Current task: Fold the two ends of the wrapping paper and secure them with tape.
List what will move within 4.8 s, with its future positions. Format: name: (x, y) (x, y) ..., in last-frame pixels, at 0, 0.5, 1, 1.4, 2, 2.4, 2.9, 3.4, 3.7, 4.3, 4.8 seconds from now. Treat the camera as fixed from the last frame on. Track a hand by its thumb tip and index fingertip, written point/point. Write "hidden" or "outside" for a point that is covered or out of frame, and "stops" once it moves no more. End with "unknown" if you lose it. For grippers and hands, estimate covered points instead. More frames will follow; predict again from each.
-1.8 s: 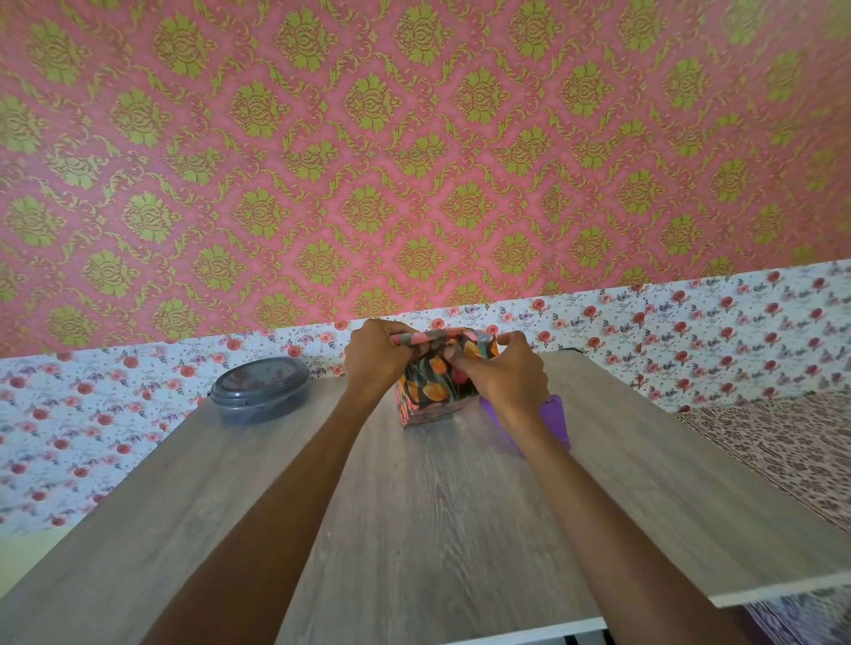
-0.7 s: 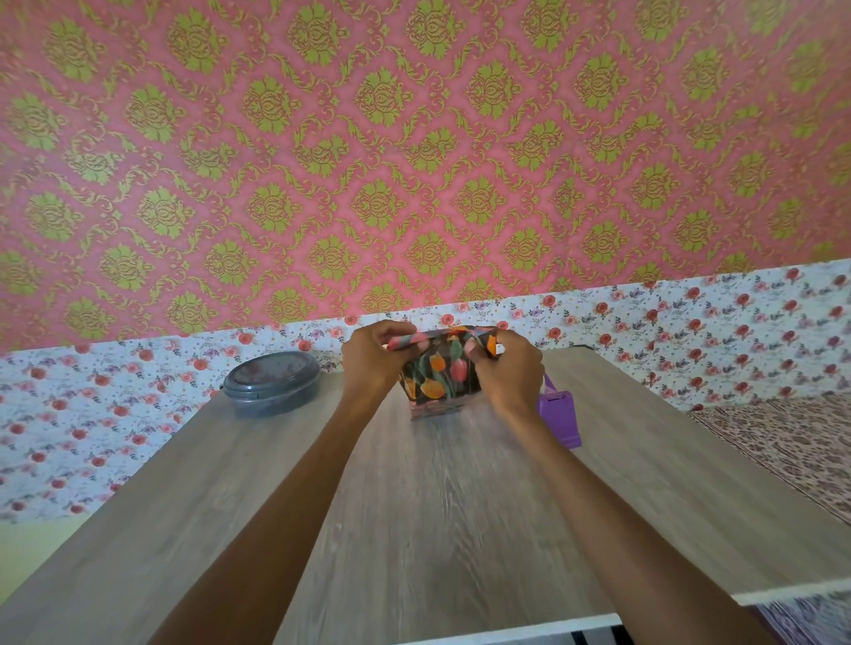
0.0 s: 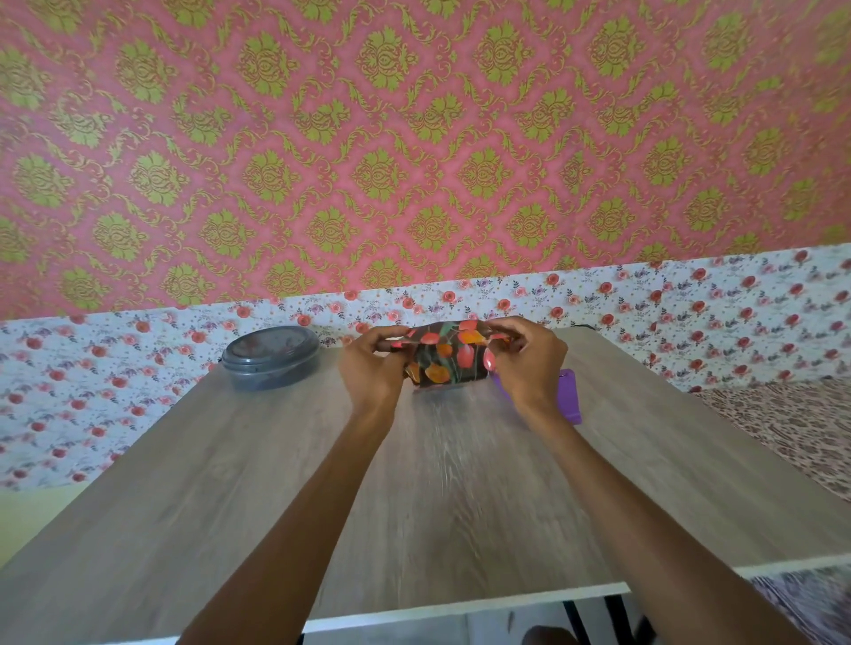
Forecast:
box wrapped in tulip-print paper: (448, 355) (442, 395) (441, 402) (441, 405) (443, 407) (441, 408) (441, 406) (441, 399) (440, 357) (439, 351) (435, 346)
left hand: (406, 348)/(405, 333) (394, 416)/(404, 398) (394, 456)/(407, 440) (411, 432)/(402, 439) (407, 436)/(405, 440) (412, 442)/(409, 433) (414, 450)/(407, 434) (408, 422)/(387, 402) (395, 356)/(398, 340) (419, 334)/(401, 315) (419, 332)/(379, 308)
right hand: (491, 339)/(488, 320) (487, 411)/(483, 390) (512, 436)/(489, 426) (489, 456)/(490, 428) (491, 446)/(491, 427) (486, 436)/(491, 420) (495, 446)/(496, 443) (487, 419)/(493, 408) (483, 340)/(477, 328) (472, 332)/(475, 313) (454, 329)/(477, 287)

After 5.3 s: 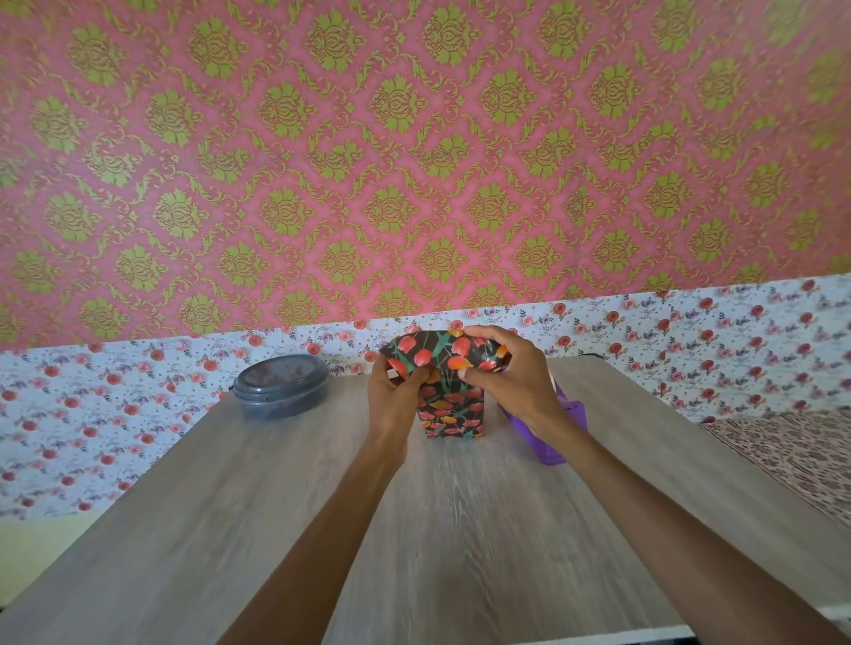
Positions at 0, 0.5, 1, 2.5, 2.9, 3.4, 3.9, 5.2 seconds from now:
box wrapped in tulip-print paper: (448, 379) (447, 380) (449, 381) (450, 380) (455, 398) (458, 398) (460, 397) (467, 400)
left hand: (427, 363)/(411, 349) (430, 359)/(420, 339) (449, 365)/(430, 341) (429, 317)/(424, 318) (430, 334)/(428, 333) (431, 359)/(430, 339) (448, 362)/(440, 344) (477, 416)/(459, 396)
right hand: (460, 371)/(466, 329) (457, 373)/(468, 339) (470, 362)/(470, 364) (462, 346)/(464, 321) (465, 346)/(469, 336) (472, 349)/(477, 336) (476, 351)/(481, 339) (494, 429)/(506, 406)

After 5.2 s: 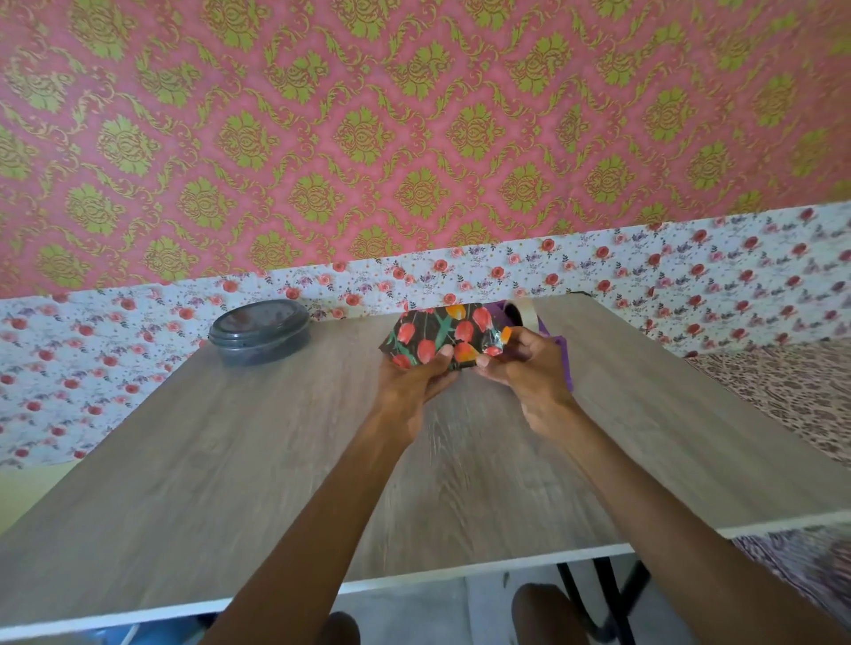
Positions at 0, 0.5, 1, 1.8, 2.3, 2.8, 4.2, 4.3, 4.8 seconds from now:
box wrapped in tulip-print paper: (445, 336) (458, 339) (456, 337) (453, 342) (450, 332) (453, 326) (460, 330) (456, 328) (451, 320)
left hand: (455, 352)/(437, 334) (468, 356)/(443, 338) (466, 353)/(441, 332) (463, 355)/(440, 335) (452, 350)/(447, 336) (446, 352)/(449, 335) (451, 352)/(444, 332) (444, 349)/(439, 331) (435, 319)/(430, 321)
right hand: (473, 365)/(485, 342) (532, 327)/(544, 343) (543, 334)/(539, 333) (558, 375)/(565, 370) (481, 361)/(498, 311) (460, 347)/(539, 317) (470, 348)/(491, 351) (462, 351)/(493, 350) (461, 348)/(498, 339)

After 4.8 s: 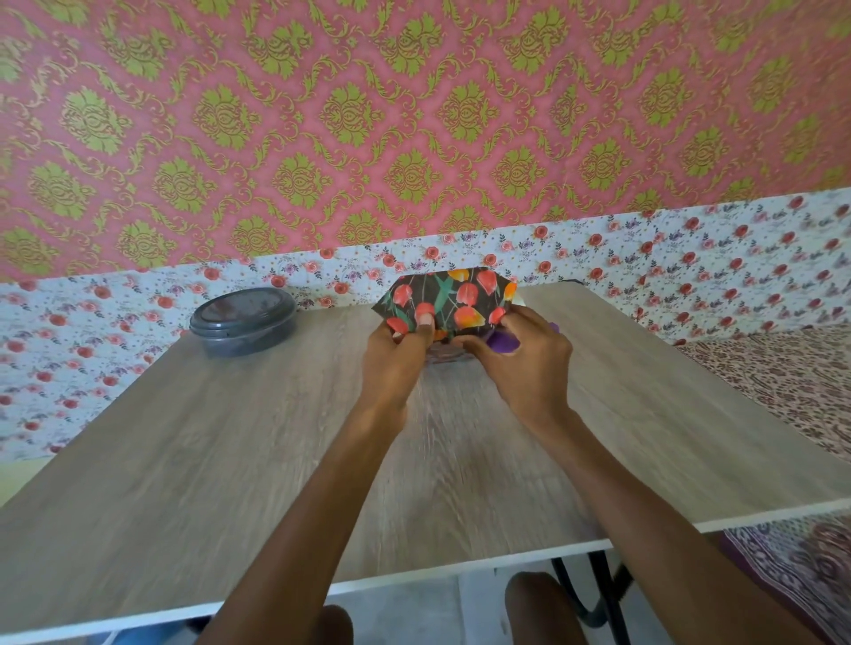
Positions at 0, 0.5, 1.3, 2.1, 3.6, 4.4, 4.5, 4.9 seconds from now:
box wrapped in tulip-print paper: (445, 309) (419, 310) (424, 363) stops
left hand: (429, 308)/(424, 310) (435, 319)/(399, 308) (416, 323)/(406, 300) (427, 373)/(425, 354) (433, 377)/(424, 370) (415, 372)/(427, 361) (421, 369)/(427, 360) (418, 376)/(415, 361)
right hand: (456, 338)/(494, 328) (444, 339)/(470, 313) (440, 328)/(444, 307) (443, 369)/(438, 357) stops

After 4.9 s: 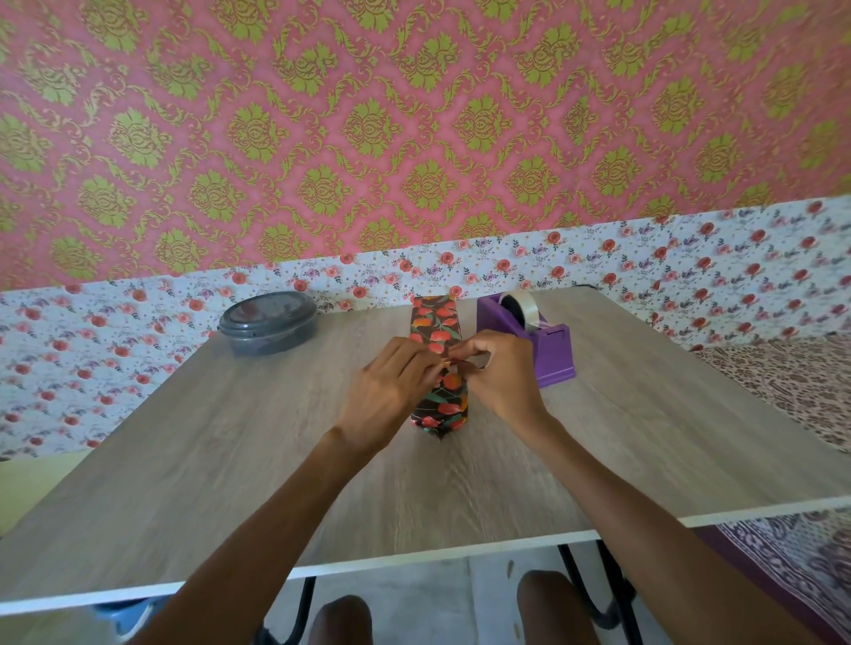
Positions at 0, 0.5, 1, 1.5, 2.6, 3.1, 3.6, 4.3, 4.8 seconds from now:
left hand: (434, 371)/(431, 356) (423, 368)/(431, 352) (419, 361)/(426, 350) (426, 355)/(426, 349) (427, 323)/(432, 336) (408, 368)/(416, 366) (409, 367)/(406, 341) (426, 369)/(419, 342) (435, 379)/(420, 341)
right hand: (453, 367)/(451, 353) (452, 356)/(446, 350) (441, 351)/(436, 350) (445, 346)/(440, 351) (446, 344)/(444, 344) (452, 369)/(441, 367) (447, 369)/(440, 373) (441, 376)/(446, 371) (434, 383)/(462, 349)

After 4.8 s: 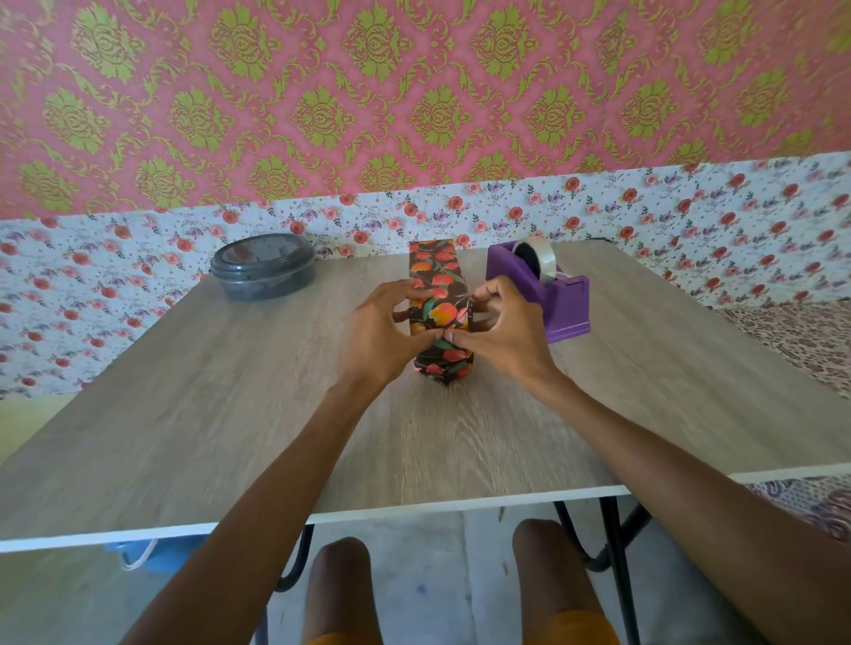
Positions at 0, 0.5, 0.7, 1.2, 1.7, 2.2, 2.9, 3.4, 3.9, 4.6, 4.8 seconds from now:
box wrapped in tulip-print paper: (440, 311) (478, 301) stops
purple tape dispenser: (543, 290) (543, 290) (543, 290) (545, 289) (550, 297) (586, 305) (599, 303) (593, 302) stops
left hand: (444, 329)/(429, 288) (491, 324)/(471, 283) stops
right hand: (443, 334)/(475, 298) (496, 333)/(519, 299) (551, 281)/(550, 277) (565, 283)/(572, 282) (558, 291)/(570, 297) (586, 296)/(598, 302) (592, 292)/(609, 297) (617, 283)/(612, 282) (599, 310)/(600, 305) (612, 327)/(614, 324) (597, 320)/(593, 316)

